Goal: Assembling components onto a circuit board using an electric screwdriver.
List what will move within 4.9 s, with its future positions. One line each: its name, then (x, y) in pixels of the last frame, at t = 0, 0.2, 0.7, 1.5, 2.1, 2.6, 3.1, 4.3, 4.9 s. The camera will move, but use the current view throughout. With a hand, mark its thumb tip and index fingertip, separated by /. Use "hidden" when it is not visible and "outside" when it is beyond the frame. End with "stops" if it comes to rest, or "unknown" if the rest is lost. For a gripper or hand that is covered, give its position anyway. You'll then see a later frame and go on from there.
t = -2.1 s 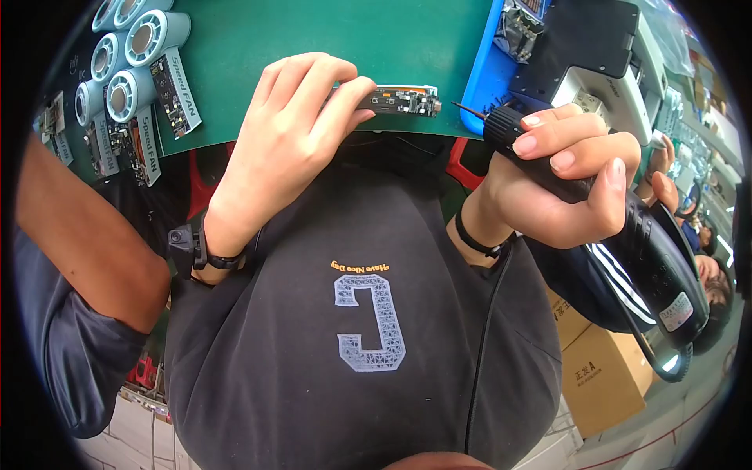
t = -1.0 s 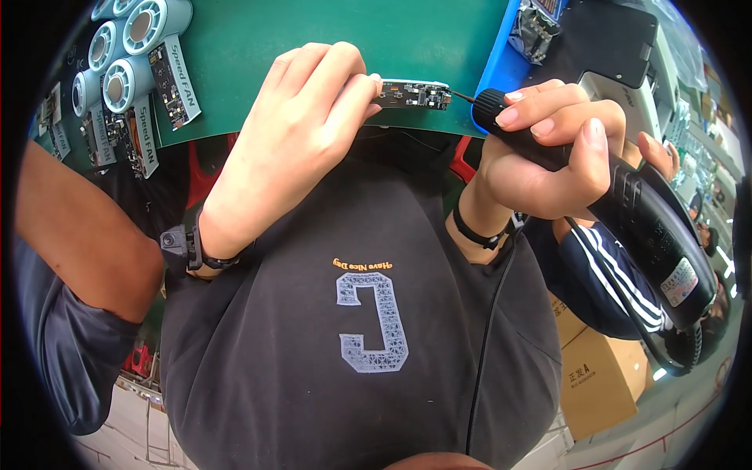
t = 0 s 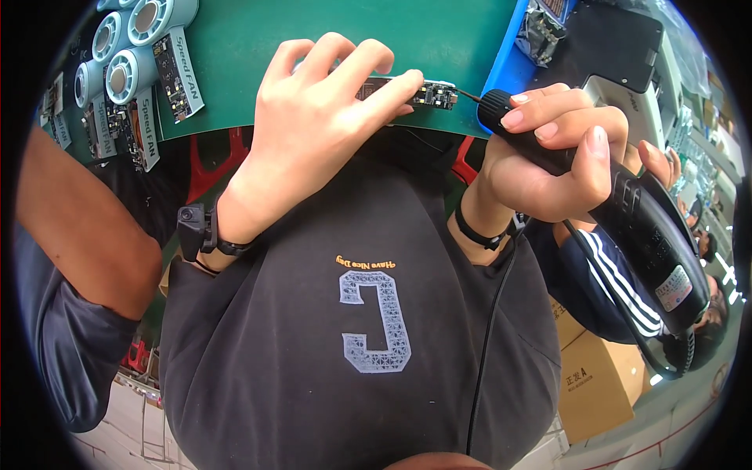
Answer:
black electric screwdriver: (616, 197) (615, 202) (614, 192) (614, 162) (658, 275) (680, 191) (597, 213) (577, 192) (669, 240)
light blue handheld fan with exposed circuit board: (371, 90) (372, 91) (375, 89) (371, 91) (379, 70) (377, 73) (378, 83) (376, 82) (414, 75)
left hand: (387, 99)/(397, 76) (393, 100)/(401, 78) (392, 99)/(395, 80) (397, 96)/(401, 82) (392, 88)/(403, 65) (389, 87)/(399, 66) (398, 94)/(398, 79) (396, 92)/(396, 77) (420, 90)/(442, 74)
right hand: (597, 141)/(645, 120) (600, 146)/(648, 127) (594, 134)/(607, 104) (573, 107)/(610, 79) (675, 283)/(656, 265) (677, 171)/(690, 162) (581, 178)/(587, 150) (607, 164)/(574, 169) (680, 220)/(672, 209)

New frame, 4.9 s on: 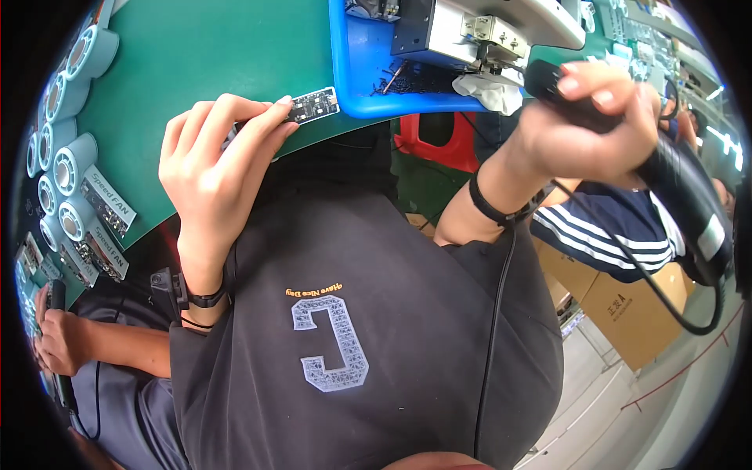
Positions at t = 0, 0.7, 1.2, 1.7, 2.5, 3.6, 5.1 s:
black electric screwdriver: (640, 147) (645, 143) (635, 79) (507, 174) (284, 185) (244, 216) (645, 136)
light blue handheld fan with exposed circuit board: (264, 119) (255, 131) (256, 129) (257, 131) (263, 130) (264, 130) (257, 133)
left hand: (282, 126)/(285, 103) (267, 134)/(220, 102) (268, 130)/(220, 99) (273, 131)/(230, 100) (278, 134)/(237, 105) (278, 134)/(238, 109) (265, 135)/(225, 110)
right hand: (644, 115)/(628, 106) (651, 100)/(637, 91) (613, 35)/(634, 26) (594, 150)/(519, 160) (252, 118)/(235, 101) (229, 161)/(201, 134) (677, 153)/(641, 82)

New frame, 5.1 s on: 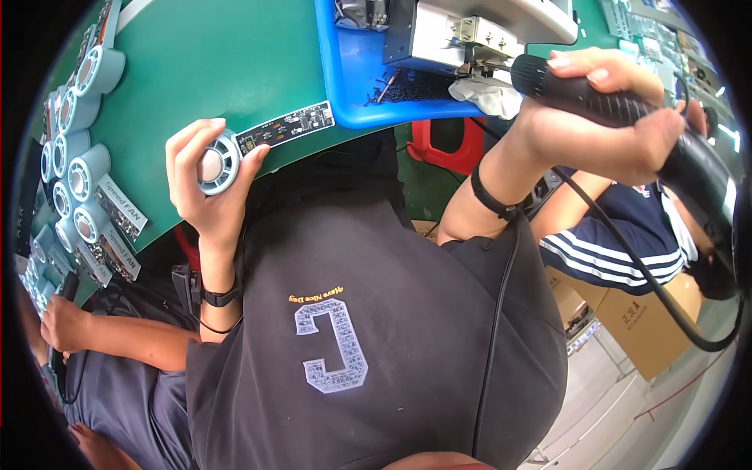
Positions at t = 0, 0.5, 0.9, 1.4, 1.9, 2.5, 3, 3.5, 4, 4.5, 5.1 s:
black electric screwdriver: (640, 121) (631, 113) (637, 125) (628, 91) (612, 58) (312, 211) (256, 203) (237, 229) (285, 261) (301, 243) (452, 194)
light blue handheld fan with exposed circuit board: (253, 140) (254, 138) (253, 136) (251, 138) (250, 139) (265, 131) (268, 131) (269, 130) (268, 140) (262, 134) (208, 55)
left hand: (262, 142)/(220, 120) (263, 141)/(219, 120) (261, 141)/(217, 120) (264, 143)/(219, 120) (263, 144)/(219, 118) (268, 141)/(231, 111) (267, 145)/(234, 113) (263, 140)/(226, 115) (262, 145)/(225, 137) (260, 138)/(219, 123) (207, 66)/(162, 36)
right hand: (677, 137)/(631, 62) (652, 141)/(632, 64) (670, 152)/(613, 85) (642, 86)/(570, 46) (622, 48)/(557, 14) (408, 349)/(240, 92) (301, 290)/(167, 84) (268, 305)/(195, 150) (327, 367)/(248, 239) (357, 374)/(254, 260) (459, 243)/(447, 98)

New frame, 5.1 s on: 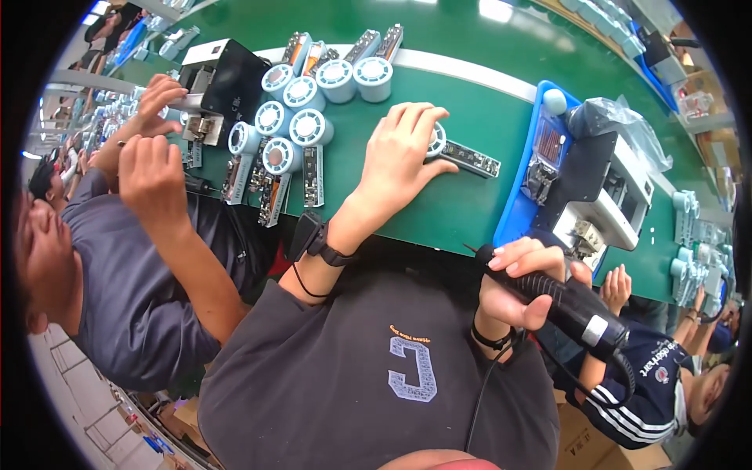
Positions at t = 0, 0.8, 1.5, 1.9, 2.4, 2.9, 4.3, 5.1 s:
black electric screwdriver: (558, 300) (594, 309) (595, 333) (643, 337) (649, 285) (585, 305) (583, 269) (647, 267)
light blue handheld fan with exposed circuit board: (381, 62) (396, 63) (443, 220) stops
left hand: (448, 158)/(442, 116) (397, 79)/(388, 65) (434, 227)/(454, 217) (438, 230)/(447, 219) (438, 230)/(456, 217) (449, 230)/(453, 216) (451, 232)/(451, 220) (445, 229)/(451, 215)
right hand: (554, 320)/(571, 260) (592, 308)/(581, 273) (588, 321)/(616, 284) (650, 331)/(675, 298) (649, 273)/(668, 245) (609, 335)/(628, 261) (588, 276)/(605, 228) (660, 278)/(632, 251)

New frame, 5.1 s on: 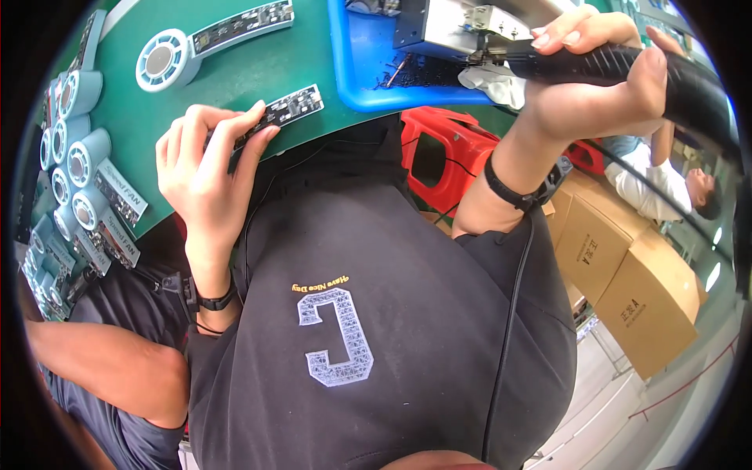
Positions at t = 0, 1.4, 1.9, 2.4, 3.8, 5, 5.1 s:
black electric screwdriver: (635, 73) (436, 138) (417, 136) (413, 151) (426, 162) (222, 169) (183, 186)
left hand: (270, 127)/(260, 109) (282, 123)/(266, 109) (280, 124)/(266, 107) (281, 123)/(269, 106) (272, 119)/(232, 89) (271, 119)/(237, 98) (269, 119)/(236, 99)
right hand: (668, 98)/(594, 45) (447, 163)/(508, 2) (422, 160)/outside (428, 200)/(455, 36) (566, 317)/outside (238, 233)/(172, 25) (196, 241)/(132, 69)

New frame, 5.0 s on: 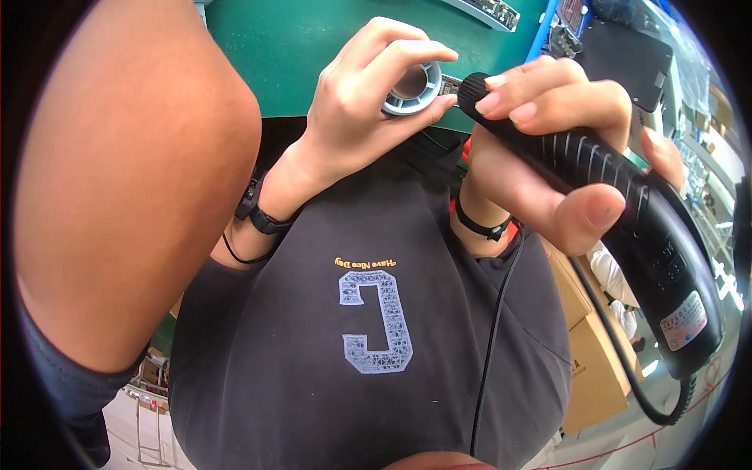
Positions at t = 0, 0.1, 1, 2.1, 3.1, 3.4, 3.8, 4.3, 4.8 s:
black electric screwdriver: (611, 188) (607, 181) (645, 269) (574, 248) (537, 199) (531, 188) (532, 190) (576, 263) (572, 230)
light blue handheld fan with exposed circuit board: (470, 6) (470, 6) (470, 6) (470, 6) (470, 6) (470, 6) (470, 6) outside hidden
light blue handheld fan with exposed circuit board: (444, 87) (443, 85) (409, 77) (409, 85) (405, 87) (406, 85) (401, 85) (407, 15) outside
left hand: (447, 94)/(448, 57) (445, 92)/(447, 57) (406, 85)/(410, 45) (408, 99)/(413, 56) (401, 101)/(418, 58) (394, 90)/(411, 61) (386, 97)/(397, 71) (394, 20)/outside unknown
right hand: (622, 243)/(678, 120) (608, 235)/(672, 111) (659, 290)/(657, 239) (595, 306)/(677, 217) (543, 212)/(617, 129) (515, 185)/(582, 104) (507, 191)/(561, 93) (586, 278)/(635, 226) (561, 224)/(597, 163)

